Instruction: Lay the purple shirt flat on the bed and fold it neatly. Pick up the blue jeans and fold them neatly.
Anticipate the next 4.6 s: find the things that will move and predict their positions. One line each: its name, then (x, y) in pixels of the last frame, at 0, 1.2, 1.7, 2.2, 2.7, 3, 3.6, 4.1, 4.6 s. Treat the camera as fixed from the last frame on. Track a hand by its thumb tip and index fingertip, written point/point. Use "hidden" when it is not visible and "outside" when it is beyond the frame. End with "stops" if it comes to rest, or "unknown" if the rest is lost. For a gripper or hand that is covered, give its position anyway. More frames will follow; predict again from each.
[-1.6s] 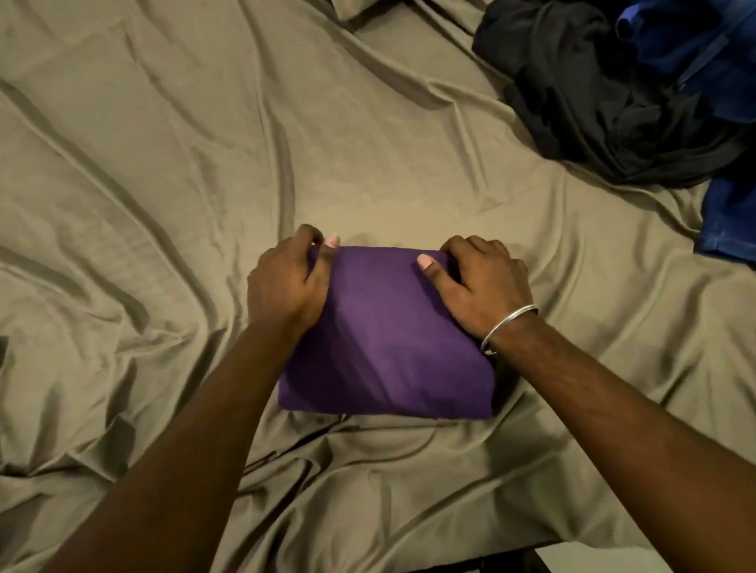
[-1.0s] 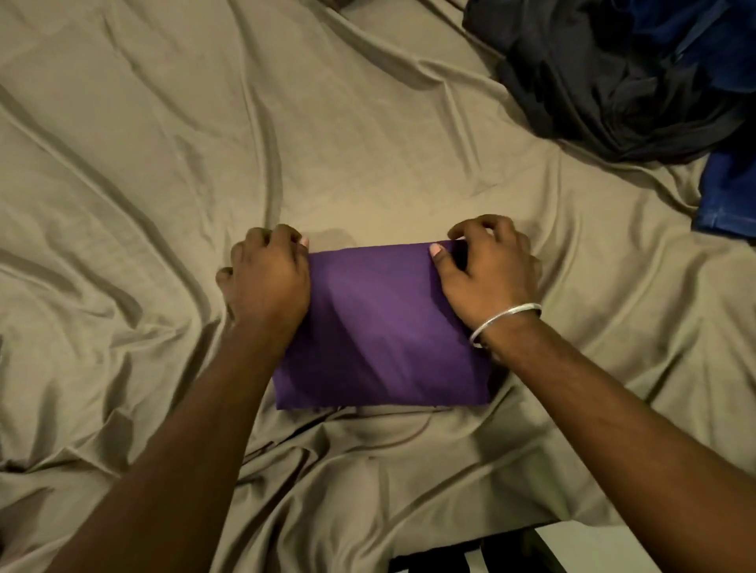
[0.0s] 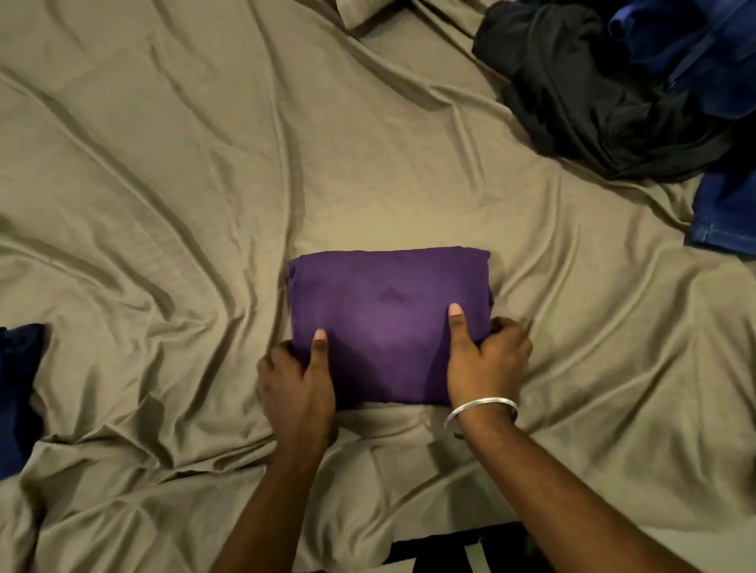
folded purple shirt: (390, 326) (350, 308) (38, 379) (23, 400) (12, 405) outside outside stops
blue jeans: (709, 59) (709, 59) (709, 59) (709, 59) (709, 59) (709, 59) (709, 59) (709, 59) outside
left hand: (319, 331)/(295, 345) (256, 316)/(272, 304) outside outside outside outside (271, 310)/(269, 280) (630, 299)/(587, 184) (630, 306)/(592, 184)
right hand: (458, 306)/(495, 321) (387, 295)/(384, 269) outside outside/(2, 361) outside outside (394, 268)/(398, 254) (625, 264)/(647, 215) outside

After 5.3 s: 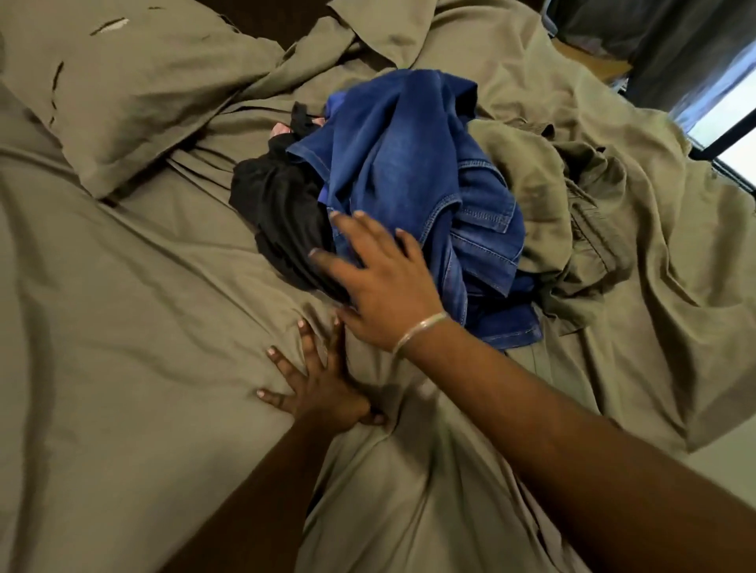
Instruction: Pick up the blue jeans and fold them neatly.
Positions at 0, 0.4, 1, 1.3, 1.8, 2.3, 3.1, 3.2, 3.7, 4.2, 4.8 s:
blue jeans: (419, 183) (440, 187) (435, 210) (409, 283) (338, 353) (211, 490) outside outside (163, 407) (146, 477) outside
left hand: (392, 417)/(333, 316) (393, 418)/(330, 315) (391, 413)/(331, 315) (386, 471)/(371, 388) outside unknown
right hand: (345, 304)/(326, 259) (423, 294)/(433, 288) (433, 353)/(447, 343) (370, 466)/(397, 451) outside/(293, 537) unknown

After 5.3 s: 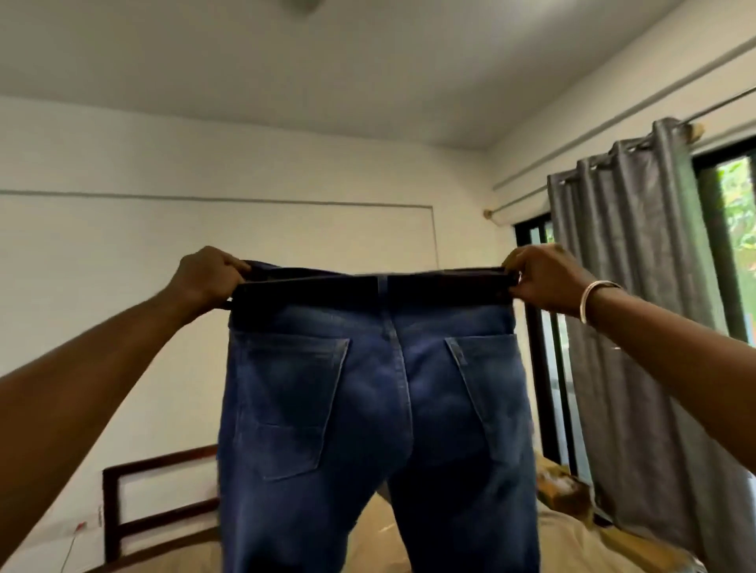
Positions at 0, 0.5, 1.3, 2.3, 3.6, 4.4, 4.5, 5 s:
blue jeans: (380, 425) (349, 462) (348, 497) (383, 514) (402, 538) (375, 519) (383, 530) outside
left hand: (235, 289)/(254, 278) (212, 338)/(222, 344) (234, 346)/(239, 348) (309, 419)/(336, 358) (333, 439)/(327, 431) (318, 382)/(311, 374) (321, 399)/(311, 387) (321, 497)/(314, 490)
right hand: (505, 286)/(500, 280) (470, 332)/(486, 331) (461, 390)/(454, 388) (452, 388)/(429, 382) (412, 368)/(401, 354) (409, 360)/(400, 337) (413, 370)/(403, 359) (423, 467)/(406, 456)

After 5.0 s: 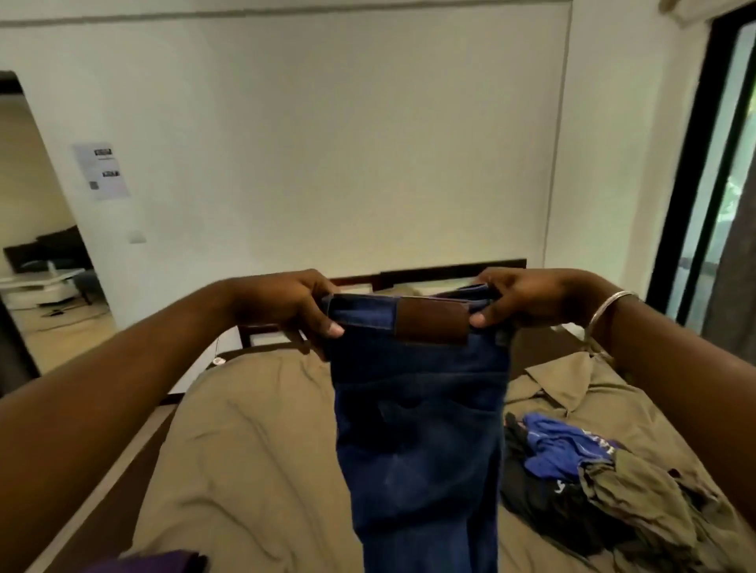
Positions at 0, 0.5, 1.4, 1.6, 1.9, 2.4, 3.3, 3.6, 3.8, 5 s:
blue jeans: (423, 455) (365, 433) (362, 523) outside outside (358, 564) (362, 562) (361, 569) (361, 570) outside
left hand: (345, 338)/(344, 330) (309, 289)/(314, 287) outside outside outside outside (340, 527)/(327, 535) (338, 525)/(332, 541) (330, 526)/(332, 535) outside
right hand: (470, 328)/(454, 313) (392, 285)/(387, 284) outside outside outside outside (355, 567)/(364, 534) (358, 565)/(365, 536) (382, 561)/(393, 540) outside

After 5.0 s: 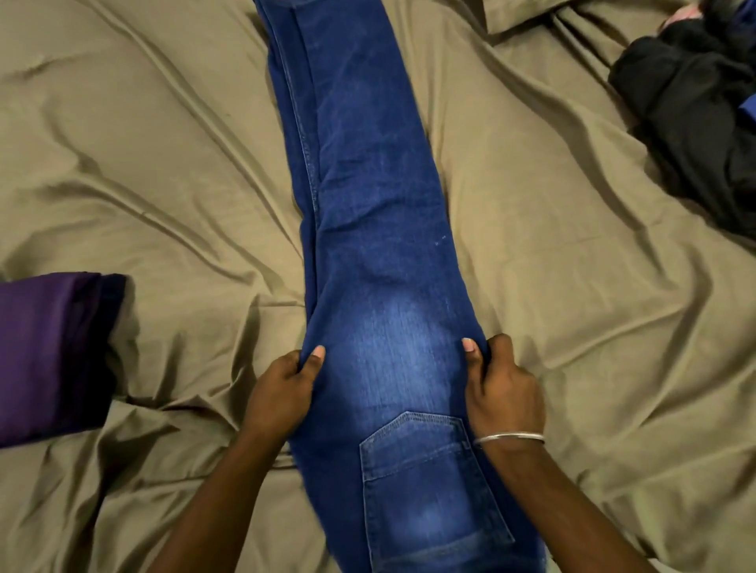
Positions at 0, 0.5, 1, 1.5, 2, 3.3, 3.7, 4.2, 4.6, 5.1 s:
blue jeans: (387, 284) (395, 292) (389, 286) (389, 286) (378, 245) (370, 215) (377, 192) (388, 247) (402, 336) (404, 368)
left hand: (322, 345)/(324, 367) (320, 399)/(294, 399) (345, 427)/(293, 390) (364, 260)/(337, 247) (344, 90)/(317, 106) (285, 4)/(272, 12) outside (355, 61)/(360, 16) (345, 366)/(346, 342) (355, 434)/(347, 430)
right hand: (467, 343)/(486, 354) (481, 385)/(503, 370) (406, 363)/(438, 310) (392, 182)/(399, 144) (452, 125)/(456, 92) (449, 141)/(457, 106) (448, 136)/(454, 103) (505, 47)/(456, 87) (454, 319)/(456, 309) (473, 442)/(475, 448)

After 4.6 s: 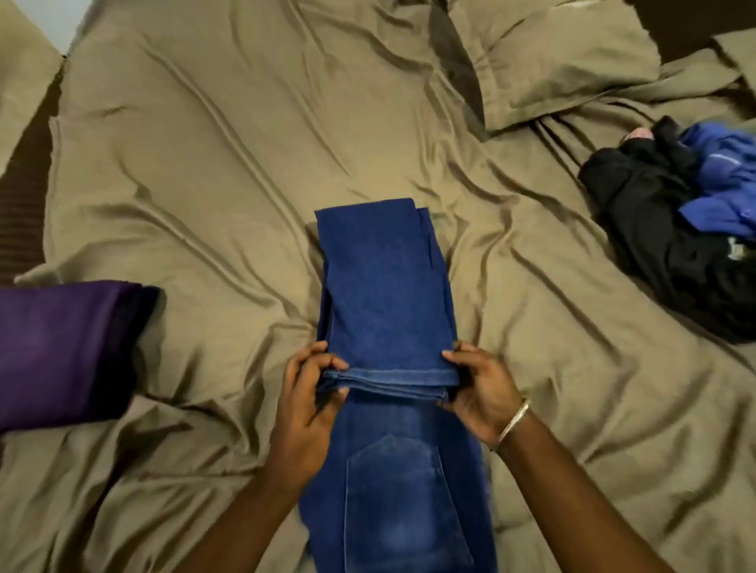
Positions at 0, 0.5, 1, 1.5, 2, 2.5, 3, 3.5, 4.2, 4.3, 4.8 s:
blue jeans: (392, 366) (391, 395) (388, 409) (393, 429) (389, 431) (401, 436) (399, 424) (399, 424) (399, 424) (399, 424) (399, 411)
left hand: (346, 382)/(350, 362) (344, 446)/(339, 440) (313, 572)/(317, 555) (356, 341)/(372, 316) (425, 280)/(427, 276) (459, 277)/(453, 277) (388, 324)/(381, 289) (390, 325)/(379, 286) (377, 312)/(369, 277) (372, 305)/(361, 272) (447, 265)/(435, 264)
right hand: (436, 354)/(439, 346) (444, 461)/(445, 466) outside (432, 404)/(438, 414) (436, 484)/(437, 502) (439, 540)/(453, 511) (393, 429)/(420, 388) (327, 492)/(355, 430) (409, 312)/(424, 275) (426, 306)/(448, 277) (435, 307)/(447, 277)

